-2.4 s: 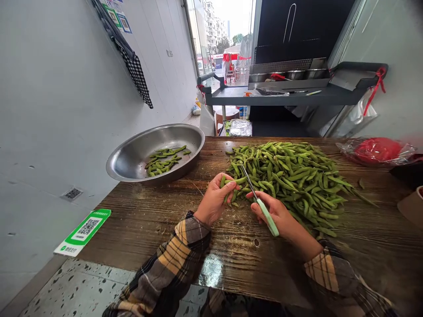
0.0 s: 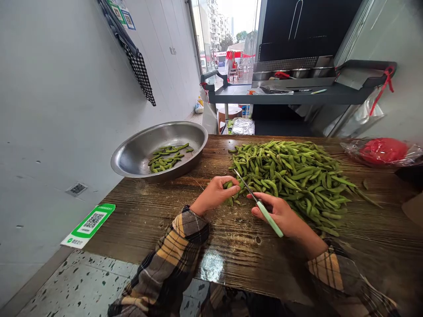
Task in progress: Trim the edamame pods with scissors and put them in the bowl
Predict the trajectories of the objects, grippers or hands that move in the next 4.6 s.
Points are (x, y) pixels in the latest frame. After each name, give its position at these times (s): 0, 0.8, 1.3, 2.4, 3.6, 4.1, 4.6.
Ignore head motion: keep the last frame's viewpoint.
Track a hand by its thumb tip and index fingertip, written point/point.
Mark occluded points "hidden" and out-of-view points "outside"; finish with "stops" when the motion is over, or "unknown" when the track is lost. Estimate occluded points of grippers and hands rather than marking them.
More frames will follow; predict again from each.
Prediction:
scissors with mint green handles: (258, 203) (258, 200) (259, 202) (267, 191) (267, 192) (263, 197) (260, 199)
small bunch of green edamame pods: (229, 185) (225, 182) (231, 187) (211, 173) hidden hidden hidden
left hand: (241, 188)/(240, 192) (231, 173)/(225, 174) (242, 179)/(237, 181) (213, 160)/(209, 162) (234, 185)/(234, 186) (240, 181)/(242, 181) (237, 181)/(233, 182)
right hand: (250, 209)/(246, 199) (250, 207)/(246, 197) (249, 209)/(246, 196) (260, 194)/(254, 190) (260, 196)/(255, 189) (255, 202)/(251, 190) (253, 205)/(252, 191)

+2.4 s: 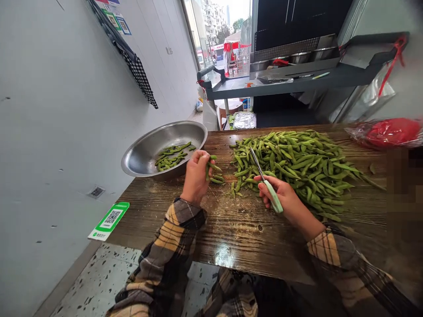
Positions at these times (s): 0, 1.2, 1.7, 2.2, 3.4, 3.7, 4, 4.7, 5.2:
scissors with mint green handles: (265, 181) (265, 182) (263, 188) (260, 189) (259, 193) stops
small bunch of green edamame pods: hidden hidden (235, 177) (233, 171) (226, 172) (227, 170) (226, 176) (234, 182) (234, 182)
left hand: (212, 155)/(208, 157) (235, 178)/(235, 179) (239, 174)/(241, 173) (236, 174)/(233, 175) (225, 167)/(226, 172) (228, 167)/(227, 169) (228, 172)/(227, 173) (237, 178)/(235, 179) (238, 176)/(238, 180)
right hand: (258, 185)/(254, 182) (258, 187)/(254, 181) (254, 193)/(251, 181) (253, 196)/(252, 182) (252, 199)/(250, 183) (251, 199)/(251, 183) (251, 202)/(248, 186) (252, 211)/(247, 188) (251, 202)/(247, 189)

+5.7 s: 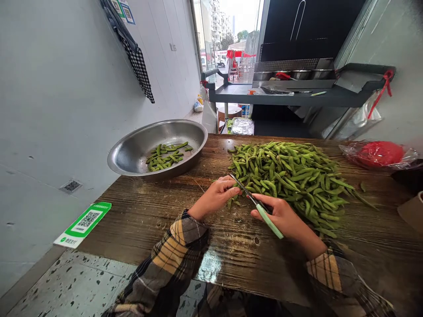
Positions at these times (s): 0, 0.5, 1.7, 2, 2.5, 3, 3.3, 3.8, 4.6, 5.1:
scissors with mint green handles: (257, 205) (257, 205) (257, 202) (260, 200) (258, 202) (258, 200) (258, 201) (259, 199) (258, 204) (263, 195)
small bunch of green edamame pods: (234, 189) (235, 189) (233, 176) (238, 188) (239, 189) (241, 190) (242, 190) (240, 189) (229, 182) (220, 173)
left hand: (242, 188)/(240, 199) (242, 189)/(237, 197) (231, 175)/(226, 177) (242, 184)/(237, 186) (244, 184)/(239, 186) (244, 185)/(238, 187) (245, 186)/(239, 188) (241, 184)/(238, 186) (245, 188)/(238, 185) (229, 178)/(227, 172)
right hand: (251, 212)/(245, 197) (251, 212)/(247, 196) (250, 212)/(247, 194) (252, 205)/(249, 193) (250, 209)/(249, 194) (250, 206)/(248, 194) (251, 210)/(248, 194) (252, 204)/(248, 194) (250, 211)/(245, 197) (255, 200)/(251, 191)

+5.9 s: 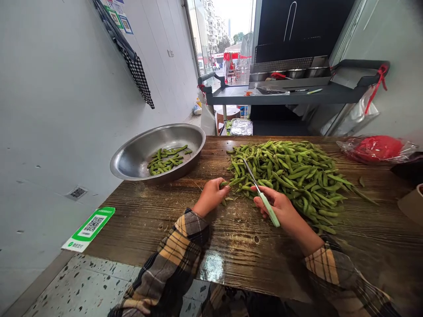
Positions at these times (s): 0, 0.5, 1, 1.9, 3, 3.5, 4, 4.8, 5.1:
scissors with mint green handles: (261, 195) (260, 195) (260, 195) (254, 204) (254, 204) (259, 199) stops
small bunch of green edamame pods: (224, 185) (226, 175) (235, 184) (228, 188) (227, 191) (224, 178) (230, 180) (215, 185) (221, 192)
left hand: (231, 187)/(227, 191) (229, 180)/(224, 181) (242, 189)/(237, 192) (241, 189)/(237, 196) (242, 193)/(236, 199) (227, 176)/(225, 177) (234, 179)/(231, 181) (221, 175)/(219, 177) (227, 192)/(218, 195)
right hand: (253, 198)/(250, 189) (251, 201)/(247, 191) (251, 200)/(247, 191) (248, 210)/(245, 200) (249, 212)/(244, 203) (251, 204)/(246, 199) stops

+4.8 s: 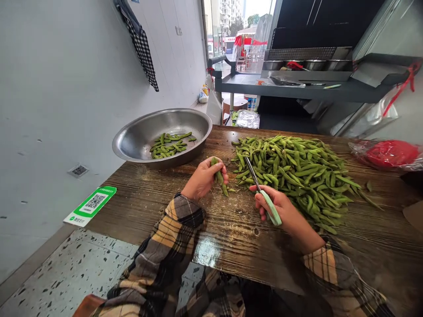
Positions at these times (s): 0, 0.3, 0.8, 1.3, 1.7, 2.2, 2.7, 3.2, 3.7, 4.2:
small bunch of green edamame pods: (219, 174) (223, 183) (223, 178) (226, 171) (227, 171) (233, 176) (234, 177) (224, 170) (224, 168) (229, 172)
left hand: (226, 164)/(223, 167) (229, 183)/(220, 185) (223, 183)/(219, 185) (235, 173)/(231, 172) (239, 173)/(235, 176) (247, 180)/(238, 184) (246, 182)/(237, 185) (238, 171)/(231, 173) (233, 168)/(228, 170) (241, 173)/(235, 175)
right hand: (254, 195)/(249, 190) (253, 196)/(248, 191) (252, 196)/(248, 189) (251, 198)/(246, 191) (250, 201)/(245, 191) (250, 204)/(245, 191) (250, 202)/(246, 191) (251, 199)/(246, 193) (253, 199)/(247, 190) (253, 196)/(248, 193)

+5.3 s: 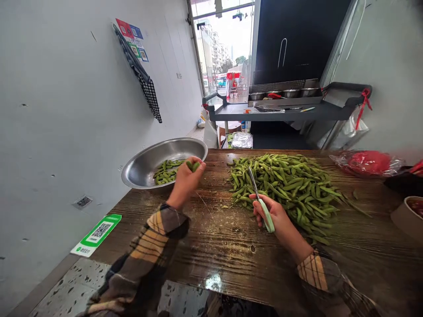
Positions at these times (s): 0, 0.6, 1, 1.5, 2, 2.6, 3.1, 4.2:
scissors with mint green handles: (260, 200) (267, 194) (269, 194) (267, 193) (267, 193) (269, 192) (267, 189) (261, 200)
right hand: (253, 201)/(250, 198) (260, 197)/(256, 194) (261, 197)/(257, 193) (260, 197)/(256, 193) (260, 196)/(256, 192) (263, 194)/(258, 190) (260, 193)/(257, 187) (252, 202)/(250, 194)

